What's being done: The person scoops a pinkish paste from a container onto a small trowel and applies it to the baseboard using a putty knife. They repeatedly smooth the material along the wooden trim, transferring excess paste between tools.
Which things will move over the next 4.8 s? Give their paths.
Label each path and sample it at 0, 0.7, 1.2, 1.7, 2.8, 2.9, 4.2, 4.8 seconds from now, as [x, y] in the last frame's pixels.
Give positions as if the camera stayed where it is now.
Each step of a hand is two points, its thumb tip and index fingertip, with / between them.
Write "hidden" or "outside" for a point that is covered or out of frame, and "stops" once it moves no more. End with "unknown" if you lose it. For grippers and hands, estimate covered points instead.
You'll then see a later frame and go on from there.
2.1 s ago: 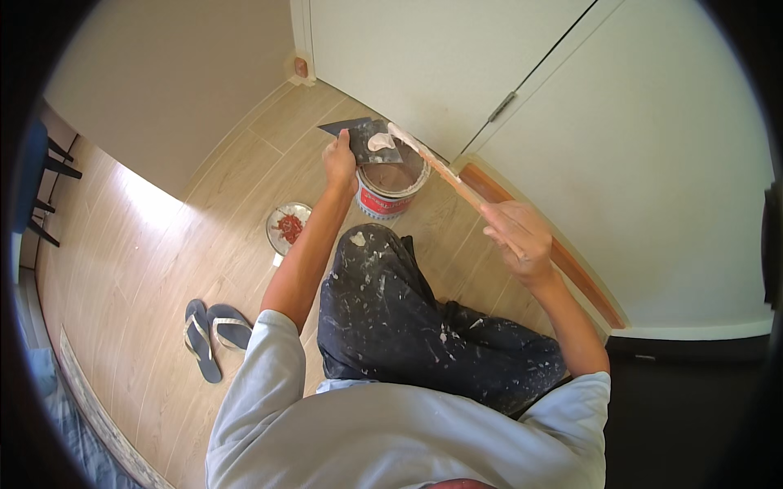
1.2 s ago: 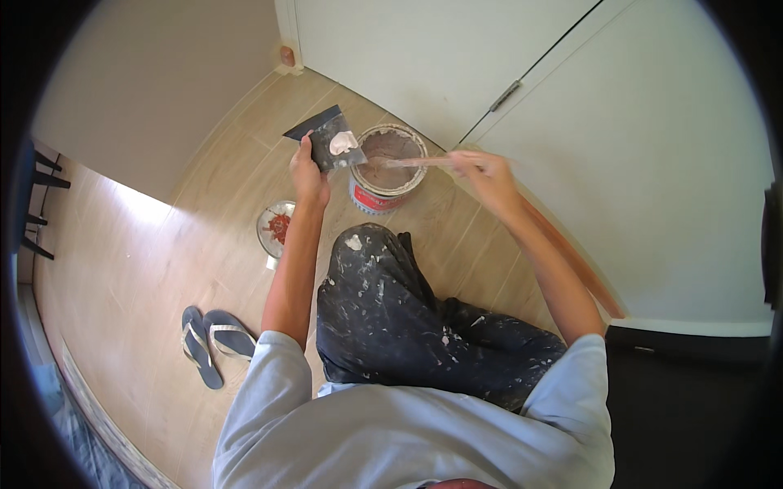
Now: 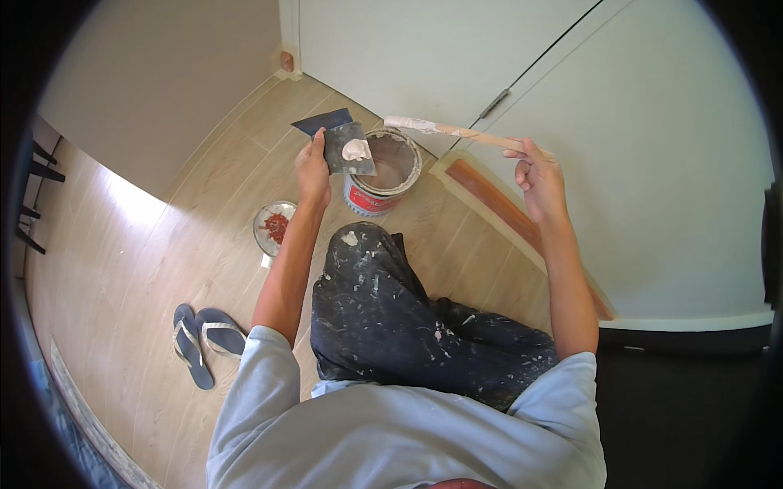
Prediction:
wooden stirring stick: [467, 133] [447, 177] [461, 182] [434, 158] [473, 189] stops
grey metal scraper: [347, 150] [377, 144] [366, 142] [316, 122] [483, 265] [480, 264] [452, 254] [427, 346]
blue metal scraper: [322, 122] [375, 109] [346, 112] [339, 98] [520, 248] [513, 243] [358, 298] [395, 302]
left hand: [317, 133]/[327, 130] [351, 117]/[368, 117] [337, 122]/[349, 120] [296, 113]/[308, 109] [459, 247]/[470, 240] [457, 249]/[468, 241] [331, 292]/[344, 283] [378, 292]/[407, 288]
right hand: [530, 138]/[509, 142] [488, 230]/[484, 206] [498, 244]/[499, 223] [434, 156]/[425, 160] [521, 260]/[502, 251] [514, 259]/[497, 249] [464, 273]/[457, 244] [443, 350]/[422, 346]

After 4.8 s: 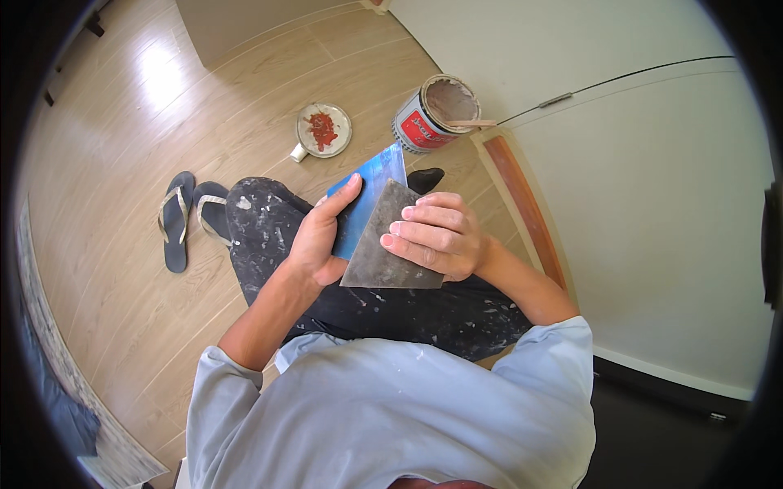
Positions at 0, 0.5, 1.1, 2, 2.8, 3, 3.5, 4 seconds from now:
grey metal scraper: [394, 242] [436, 183] [416, 158] [356, 155] [347, 167] [345, 166] [337, 161] [336, 156]
blue metal scraper: [367, 196] [358, 208] [358, 164] [261, 119] [293, 127] [294, 127] [292, 129] [287, 131]
left hand: [352, 178]/[382, 186] [336, 169]/[360, 172] [324, 145]/[344, 142] [239, 112]/[254, 113] [275, 108]/[289, 118] [276, 109]/[291, 120] [274, 109]/[290, 120] [267, 113]/[283, 123]
right hand: [410, 253]/[389, 237] [452, 200]/[432, 177] [425, 189]/[415, 156] [362, 149]/[358, 151] [353, 160]/[351, 163] [351, 160]/[349, 162] [341, 155]/[339, 156] [341, 147]/[341, 147]

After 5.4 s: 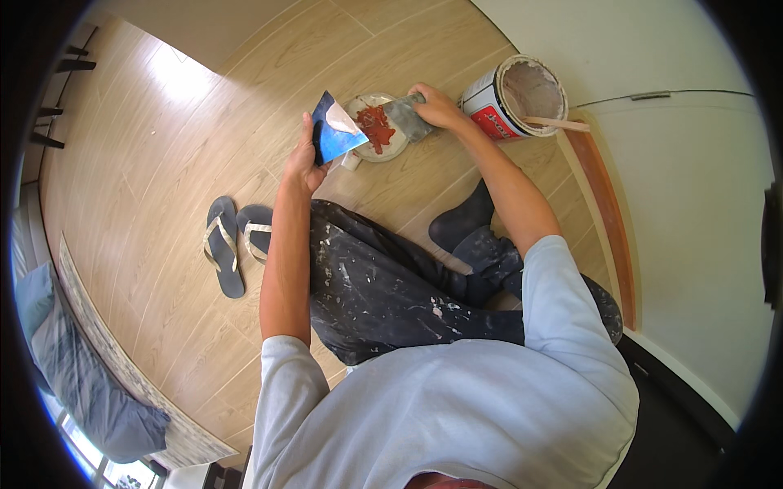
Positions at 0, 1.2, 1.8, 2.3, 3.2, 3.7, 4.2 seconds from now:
grey metal scraper: [410, 117] [415, 107] [394, 118] [395, 110] [418, 118] [417, 128] [409, 134]
blue metal scraper: [334, 130] [348, 127] [356, 134] [325, 121] [340, 126] [341, 130] [340, 133]
left hand: [305, 113]/[330, 122] [317, 110]/[335, 115] [329, 111]/[352, 115] [302, 115]/[316, 118] [312, 118]/[329, 122] stops
right hand: [415, 106]/[410, 97] [421, 105]/[417, 74] [427, 136]/[393, 128] [426, 120]/[407, 112] [418, 112]/[417, 109] [414, 117]/[419, 104] [403, 124]/[412, 110]

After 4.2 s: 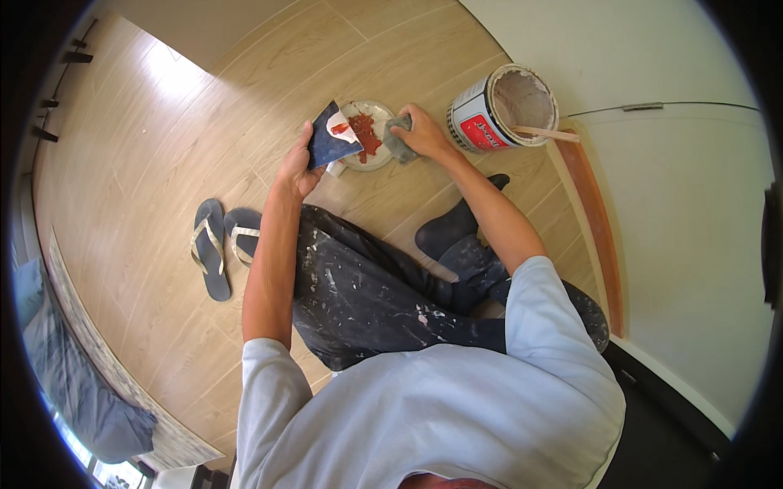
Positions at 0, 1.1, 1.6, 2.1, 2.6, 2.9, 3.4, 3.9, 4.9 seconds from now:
grey metal scraper: [399, 139] [391, 130] [389, 133] [404, 158] [387, 163] [392, 160] [394, 119] [392, 137] [624, 258]
blue metal scraper: [330, 137] [325, 136] [326, 136] [327, 134] [331, 135] [330, 131] [333, 140] [328, 168] [539, 228]
left hand: [307, 122]/[325, 127] [300, 124]/[320, 127] [301, 123]/[319, 126] [301, 123]/[318, 126] [303, 124]/[321, 128] [299, 121]/[320, 123] [298, 119]/[318, 125] [285, 133]/[318, 137] [552, 176]/[554, 191]
right hand: [393, 129]/[403, 115] [387, 122]/[393, 107] [383, 128]/[387, 113] [403, 146]/[410, 132] [389, 154]/[397, 139] [390, 150]/[398, 133] [405, 125]/[391, 110] [433, 163]/[389, 158] [627, 292]/[620, 281]

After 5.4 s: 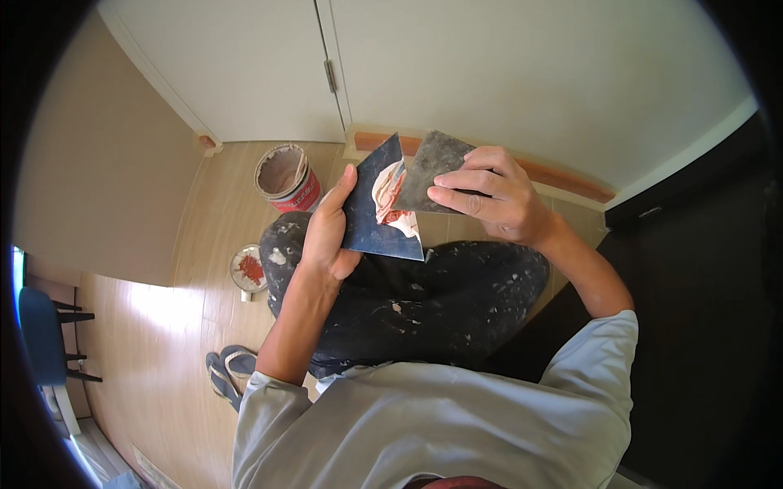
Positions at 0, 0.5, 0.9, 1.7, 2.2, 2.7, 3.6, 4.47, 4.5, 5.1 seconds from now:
grey metal scraper: [436, 175] [486, 126] [444, 143] [451, 209] [488, 219] [505, 193] [534, 190] [461, 175] [452, 193] [452, 169]
blue metal scraper: [382, 205] [383, 157] [400, 157] [431, 161] [435, 152] [415, 143] [441, 198] [409, 205] stops
left hand: [349, 166]/[379, 167] [343, 137]/[373, 134] [362, 140]/[389, 138] [392, 134]/[417, 140] [403, 127]/[431, 131] [368, 126]/[395, 137] [411, 164]/[437, 179] [389, 166]/[408, 181] [388, 165]/[407, 181] [403, 162]/[418, 178]
right hand: [463, 201]/[437, 191] [505, 130]/[493, 124] [462, 171]/[455, 145] [465, 208]/[462, 193] [482, 209]/[485, 238] [526, 196]/[515, 190] [534, 210]/[543, 182] [495, 212]/[462, 198] [491, 216]/[459, 204] [481, 212]/[449, 199]

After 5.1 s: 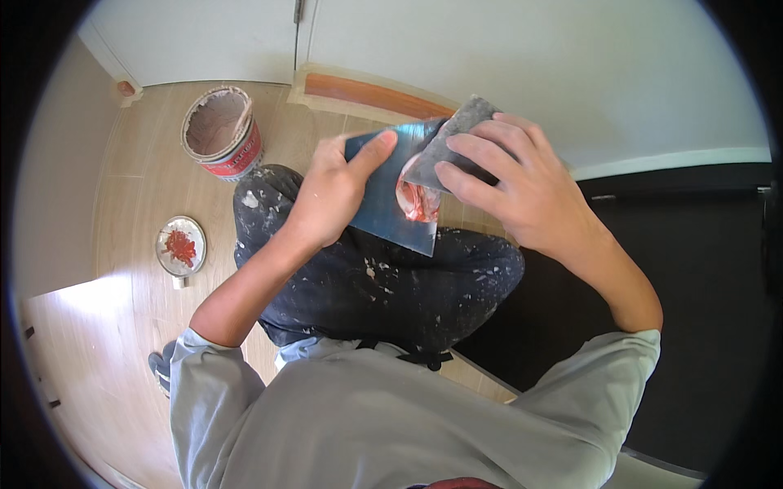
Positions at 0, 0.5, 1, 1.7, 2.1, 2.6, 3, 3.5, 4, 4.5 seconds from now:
grey metal scraper: [453, 149] [480, 149] [465, 175] [462, 192] [506, 170] [460, 205] [468, 177] [482, 173] [456, 219] [463, 174]
blue metal scraper: [394, 186] [399, 193] [414, 184] [412, 189] [400, 168] [420, 157] [386, 124] [424, 203] [410, 187] [405, 181]
left hand: [393, 138]/[401, 155] [378, 144]/[400, 156] [410, 145]/[418, 159] [391, 139]/[425, 150] [358, 132]/[388, 136] [371, 124]/[396, 124] [337, 127]/[349, 124] [407, 182]/[401, 196] [398, 148]/[424, 158] [396, 139]/[411, 158]
right hand: [482, 196]/[453, 184] [501, 184]/[475, 166] [495, 208]/[471, 197] [465, 225]/[456, 214] [501, 200]/[513, 161] [447, 188]/[454, 155] [502, 177]/[482, 159] [524, 175]/[498, 154] [457, 242]/[453, 236] [494, 201]/[471, 191]

